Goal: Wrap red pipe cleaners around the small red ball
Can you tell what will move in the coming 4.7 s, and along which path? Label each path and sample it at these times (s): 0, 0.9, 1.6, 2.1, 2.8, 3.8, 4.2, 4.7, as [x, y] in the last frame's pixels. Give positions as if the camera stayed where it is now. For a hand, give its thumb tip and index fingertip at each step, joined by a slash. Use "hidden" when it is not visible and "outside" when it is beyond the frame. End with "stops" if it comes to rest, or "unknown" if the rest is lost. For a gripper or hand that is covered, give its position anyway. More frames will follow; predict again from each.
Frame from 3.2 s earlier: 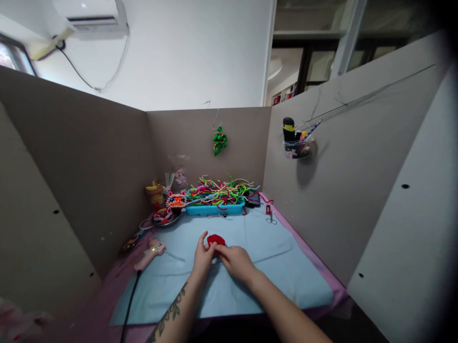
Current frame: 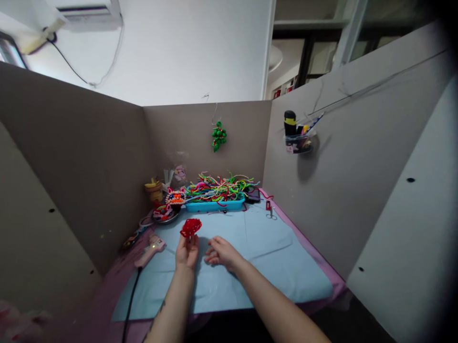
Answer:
red woven pipe-cleaner ball: [190, 228] [205, 227] [202, 229] [211, 231] stops
left hand: [188, 232]/[185, 225] [209, 234]/[195, 222] [202, 232]/[197, 224] [211, 235]/[205, 224] [212, 236]/[205, 223] [211, 235]/[203, 226] stops
right hand: [212, 236]/[211, 240] [214, 240]/[214, 244] [217, 237]/[215, 242] [222, 233]/[223, 235] [225, 232]/[224, 234] stops

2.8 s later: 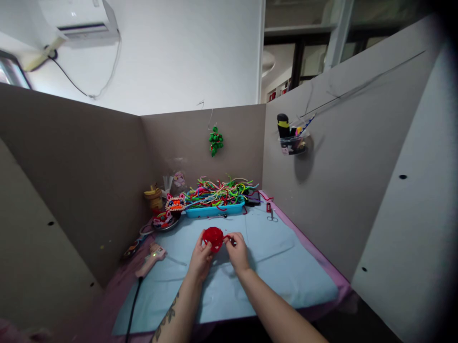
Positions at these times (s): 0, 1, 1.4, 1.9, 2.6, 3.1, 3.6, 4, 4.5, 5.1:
red woven pipe-cleaner ball: [213, 238] [215, 240] [215, 240] [213, 239] [212, 238] [210, 235] [224, 250] [222, 249] [216, 245] [213, 247]
left hand: [213, 241]/[205, 229] [212, 241]/[204, 232] [212, 241]/[205, 230] [214, 241]/[202, 231] [211, 240]/[199, 231] [210, 240]/[198, 228] [221, 250]/[216, 234] [226, 254]/[223, 251] [221, 248]/[216, 243] [218, 251]/[215, 243]
right hand: [226, 237]/[225, 239] [226, 238]/[225, 239] [225, 239]/[223, 242] [227, 240]/[224, 240] [226, 241]/[224, 240] [214, 247]/[214, 250] [229, 238]/[227, 236] [227, 238]/[227, 237] [226, 237]/[228, 241] [222, 246]/[218, 247]

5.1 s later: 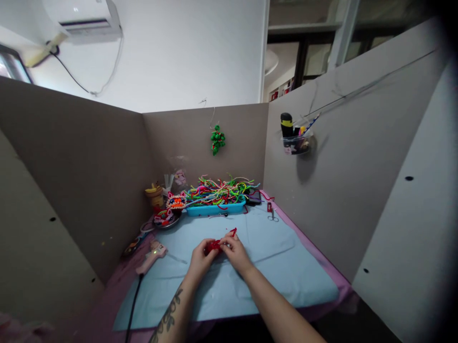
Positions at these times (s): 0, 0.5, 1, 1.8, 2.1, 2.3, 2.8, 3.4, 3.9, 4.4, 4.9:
red woven pipe-cleaner ball: [213, 246] [216, 249] [216, 247] [219, 245] [219, 246] [217, 245] [218, 246] [212, 245] [211, 244] [229, 252] [227, 256]
left hand: [218, 249]/[216, 242] [220, 255]/[218, 245] [217, 253]/[215, 252] [217, 251]/[219, 249] [217, 253]/[219, 251] [221, 255]/[220, 251] [218, 252]/[218, 254] [214, 247]/[212, 247] [209, 243]/[204, 240] [224, 244]/[224, 238] [225, 244]/[224, 250]
right hand: [222, 245]/[219, 245] [221, 248]/[217, 245] [220, 247]/[216, 242] [228, 241]/[222, 239] [228, 246]/[220, 241] [230, 243]/[226, 243] [237, 239]/[236, 243] [240, 242]/[240, 246] [247, 232]/[238, 241] [233, 242]/[232, 248] [231, 247]/[235, 251]

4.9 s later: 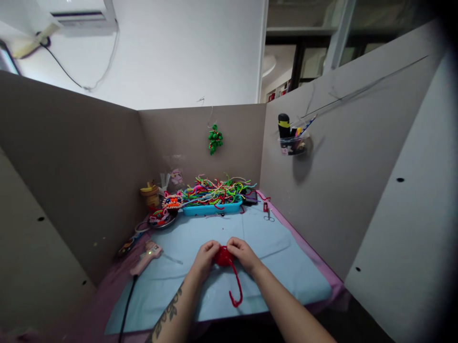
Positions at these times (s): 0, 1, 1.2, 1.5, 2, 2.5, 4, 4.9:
red woven pipe-cleaner ball: [223, 256] [219, 238] [217, 242] [216, 243] [218, 247] [223, 248] [217, 240] [219, 240]
left hand: [221, 244]/[220, 250] [224, 251]/[213, 226] [225, 253]/[213, 228] [221, 250]/[214, 230] [221, 258]/[220, 236] [221, 262]/[224, 238] [216, 240]/[206, 230] [221, 245]/[202, 232]
right hand: [227, 247]/[231, 251] [225, 237]/[227, 239] [222, 246]/[225, 245] [225, 252]/[222, 243] [226, 243]/[228, 243] [228, 240]/[231, 238] stops

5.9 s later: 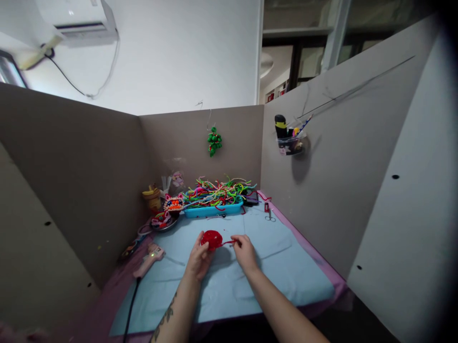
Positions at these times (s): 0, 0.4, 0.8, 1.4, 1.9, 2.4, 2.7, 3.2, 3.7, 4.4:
left hand: [209, 242]/[203, 231] [211, 241]/[204, 234] [214, 242]/[204, 231] [215, 243]/[205, 231] [214, 243]/[205, 231] [214, 243]/[206, 231] [213, 242]/[203, 232] [213, 242]/[209, 230] [214, 243]/[211, 231] [221, 251]/[218, 235]
right hand: [235, 243]/[231, 239] [230, 241]/[231, 239] [229, 245]/[227, 246] [230, 245]/[228, 249] [227, 248]/[225, 248] [226, 249]/[224, 250] [230, 248]/[227, 249] [226, 244]/[228, 247] [226, 243]/[226, 246] [228, 241]/[228, 244]

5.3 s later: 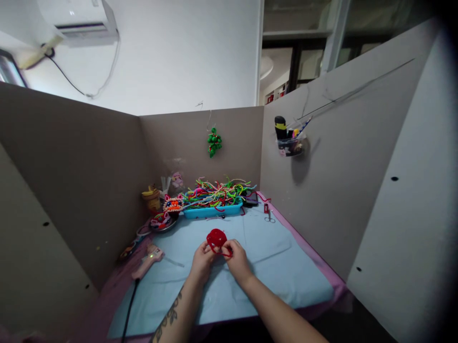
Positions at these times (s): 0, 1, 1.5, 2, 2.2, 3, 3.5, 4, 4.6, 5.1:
right hand: [226, 249]/[224, 253] [228, 251]/[223, 253] [227, 251]/[223, 252] [227, 251]/[224, 253] [226, 250]/[223, 252] [227, 248]/[219, 244] [227, 245]/[222, 247] [227, 245]/[224, 241] [226, 251]/[223, 254] [225, 253]/[221, 254]

